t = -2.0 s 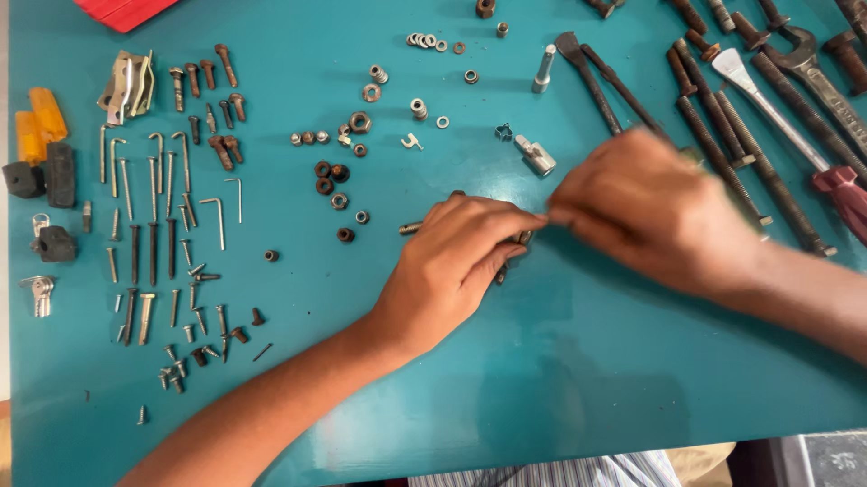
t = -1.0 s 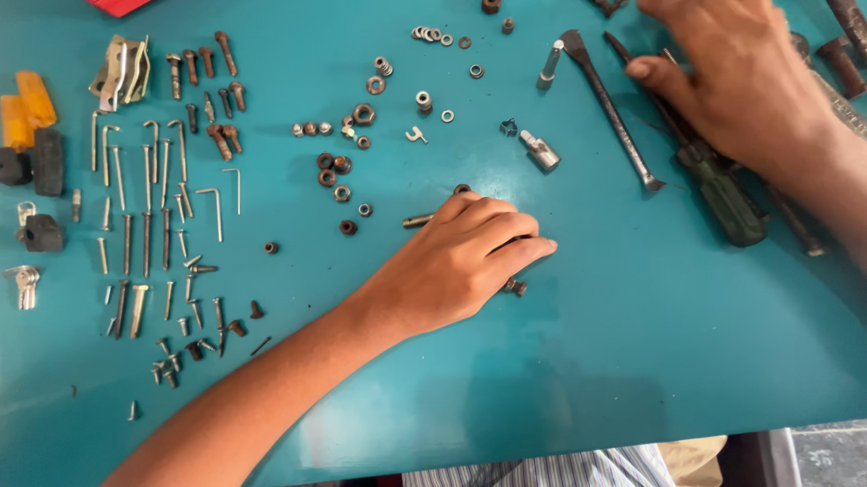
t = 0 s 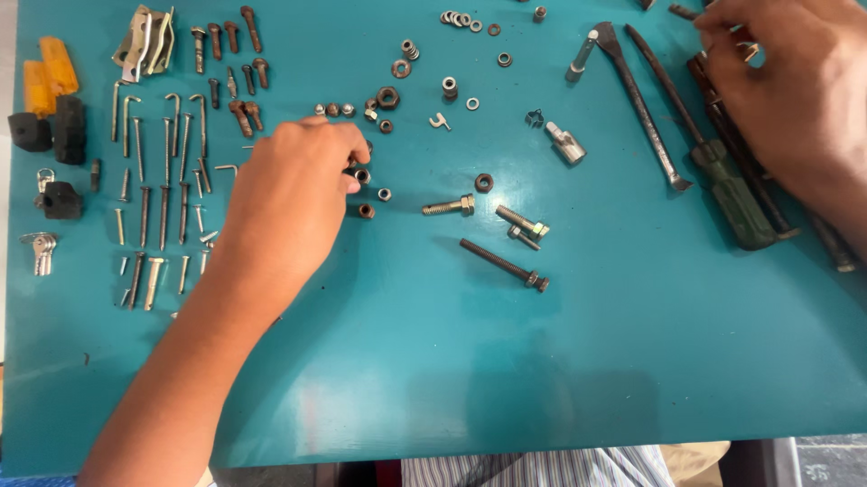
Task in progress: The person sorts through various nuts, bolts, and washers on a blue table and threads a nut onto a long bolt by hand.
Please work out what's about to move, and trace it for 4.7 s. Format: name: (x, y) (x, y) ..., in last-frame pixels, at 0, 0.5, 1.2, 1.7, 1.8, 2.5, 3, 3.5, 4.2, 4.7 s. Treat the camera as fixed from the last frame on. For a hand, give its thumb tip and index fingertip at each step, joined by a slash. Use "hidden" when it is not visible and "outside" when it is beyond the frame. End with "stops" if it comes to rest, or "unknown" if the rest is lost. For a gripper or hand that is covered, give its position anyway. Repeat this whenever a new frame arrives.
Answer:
long dark bolt: hidden (723, 99) (587, 235) (545, 262) (545, 263) (583, 256) (599, 288) (601, 221) stops
silver hex nut: (362, 176) (436, 201) (553, 241) (564, 268) (565, 267) (566, 262) (567, 313) (394, 119) hidden hidden
left hand: (347, 173)/(358, 157) (413, 179)/(410, 164) (544, 257)/(553, 227) (548, 275)/(559, 247) (548, 275)/(559, 247) (573, 293)/(569, 243) (559, 302)/(568, 284) (409, 131)/(408, 108) (338, 148)/(347, 128) (371, 118)/(395, 82)
right hand: (720, 43)/(721, 44) (755, 109)/(740, 91) (630, 249)/(623, 226) (589, 283)/(595, 251) (590, 284)/(594, 249) (617, 270)/(618, 248) (643, 294)/(645, 288) (655, 238)/(655, 230) stops

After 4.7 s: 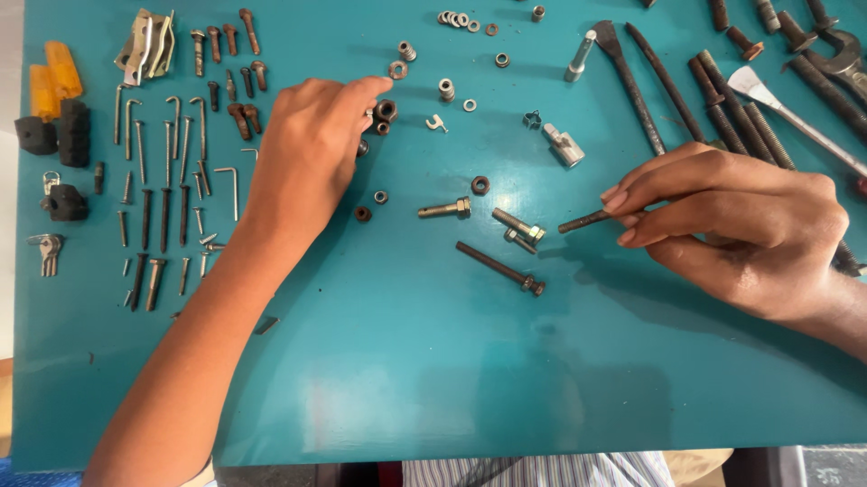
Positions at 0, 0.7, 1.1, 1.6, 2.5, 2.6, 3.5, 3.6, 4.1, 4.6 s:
long dark bolt: (588, 219) (588, 211) (569, 247) (558, 265) (561, 259) (561, 258) (564, 264) (568, 267) (568, 273) (590, 245)
left hand: (360, 121)/(382, 85) (477, 223)/(489, 197) (510, 270)/(523, 239) (519, 281)/(534, 248) (524, 274)/(528, 252) (527, 278)/(529, 254) (515, 273)/(531, 250) (517, 280)/(528, 260) (537, 295)/(528, 262) (430, 182)/(427, 165)
right hand: (650, 238)/(643, 237) (645, 231)/(637, 219) (624, 274)/(623, 260) (608, 292)/(597, 275) (598, 279)/(597, 237) (603, 273)/(602, 233) (582, 287)/(589, 246) (581, 291)/(591, 254) (585, 297)/(593, 261) (615, 249)/(622, 220)

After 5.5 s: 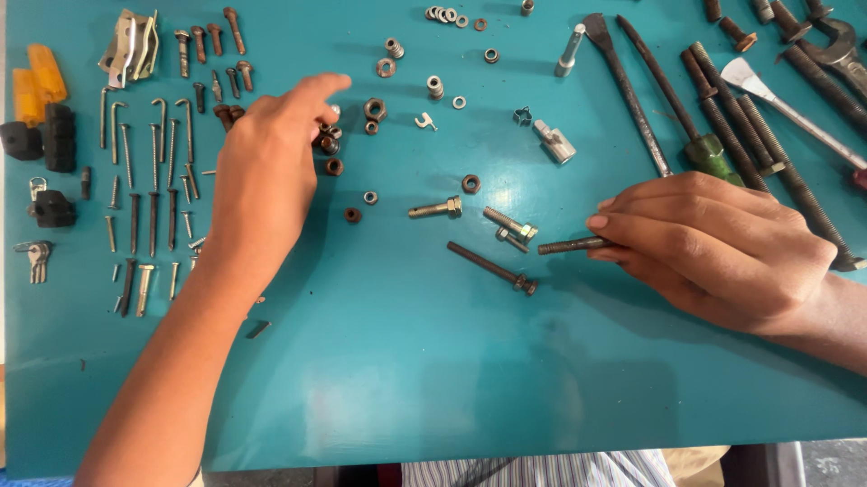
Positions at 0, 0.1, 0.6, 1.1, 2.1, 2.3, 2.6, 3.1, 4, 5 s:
long dark bolt: (573, 245) (573, 246) (578, 234) (575, 222) (546, 303) (541, 299) (532, 283) (535, 286) (538, 295) (557, 284)
small shiny nut: hidden hidden hidden hidden (517, 298) (515, 297) (503, 282) (509, 284) (510, 283) (522, 297)
left hand: (301, 128)/(336, 75) (299, 134)/(343, 81) (301, 132)/(344, 91) (415, 197)/(417, 172) (501, 309)/(523, 281) (507, 305)/(525, 283) (503, 296)/(508, 262) (492, 294)/(518, 268) (507, 293)/(534, 282) (518, 303)/(528, 276)
right hand: (598, 259)/(606, 221) (598, 258)/(604, 223) (599, 243)/(612, 209) (600, 229)/(607, 199) (590, 316)/(594, 303) (582, 315)/(585, 302) (577, 304)/(580, 277) (589, 323)/(569, 281) (587, 340)/(570, 301) (590, 280)/(576, 266)

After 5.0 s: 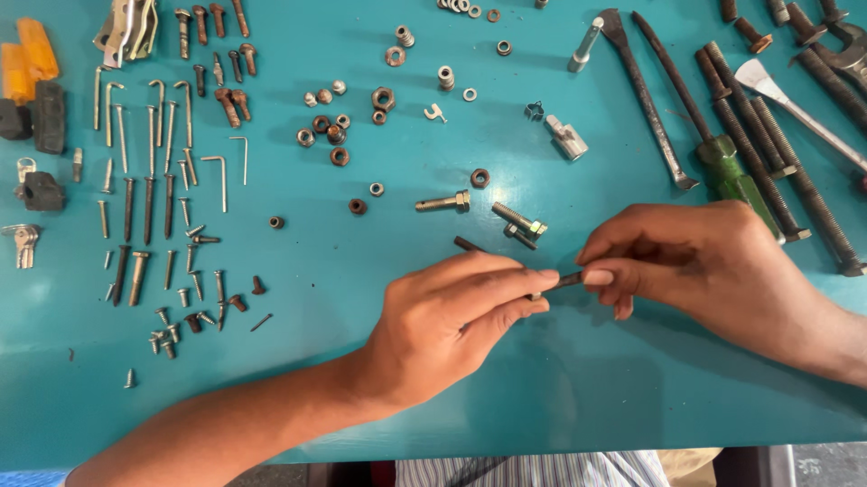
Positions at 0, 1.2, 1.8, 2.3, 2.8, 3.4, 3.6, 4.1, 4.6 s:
long dark bolt: (566, 280) (573, 283) (577, 289) (572, 272) (571, 271) (560, 279) (563, 305) (560, 301) outside
small shiny nut: (535, 295) hidden hidden hidden hidden hidden hidden (494, 271) (412, 154)
left hand: (530, 301)/(543, 274) (524, 303)/(540, 277) (518, 312)/(544, 282) (524, 292)/(529, 263) (524, 301)/(533, 260) (516, 288)/(516, 266) (530, 302)/(518, 277) (512, 288)/(496, 270) (416, 163)/(427, 135)
right hand: (601, 277)/(587, 262) (599, 284)/(587, 268) (603, 285)/(604, 295) (603, 295)/(607, 250) (597, 297)/(599, 253) (585, 311)/(589, 274) (584, 342)/(597, 288) (590, 315)/(605, 279) (796, 72)/(809, 49)

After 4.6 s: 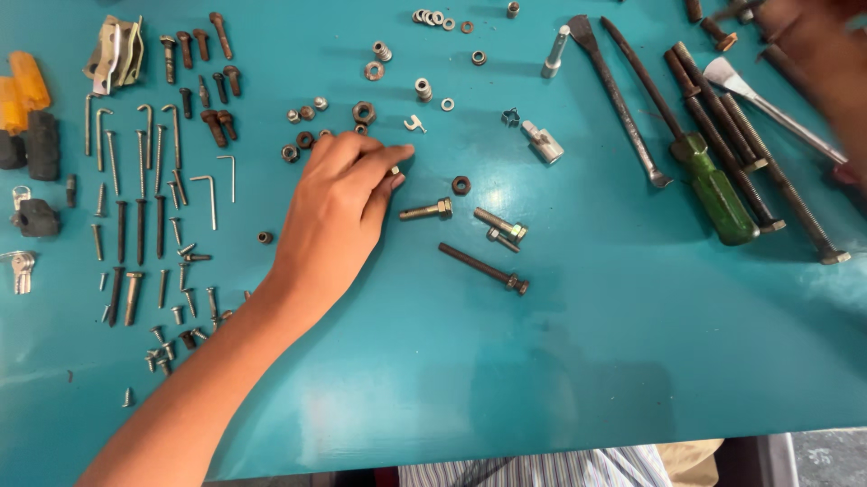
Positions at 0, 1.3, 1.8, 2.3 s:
long dark bolt: (733, 9) (727, 25) stops
right hand: (747, 78)/(757, 56) (757, 40)/(755, 32) (757, 32)/(749, 30) (739, 47)/(721, 27)

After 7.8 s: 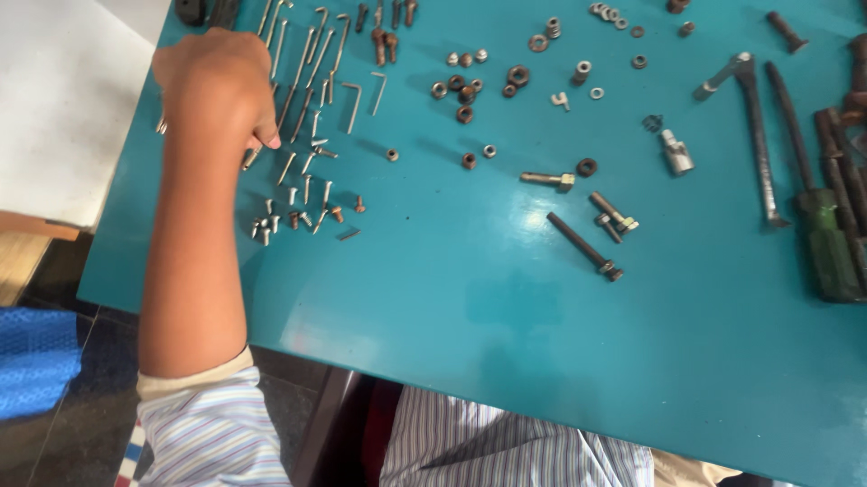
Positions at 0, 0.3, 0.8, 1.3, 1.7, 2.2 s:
small shiny nut: hidden hidden hidden hidden (749, 194) (728, 171)
brass-coloured bolt: (252, 156) (328, 98) (720, 223) (769, 204) (795, 186) (781, 178)
left hand: (269, 140)/(250, 120) (324, 86)/(316, 70) (712, 214)/(716, 196) (736, 205)/(750, 188) (736, 190)/(766, 175) (719, 178)/(727, 156)
right hand: (848, 79)/(822, 63) outside (789, 223)/(791, 143) (786, 234)/(774, 154) (806, 204)/(827, 150) (803, 197)/(843, 178)

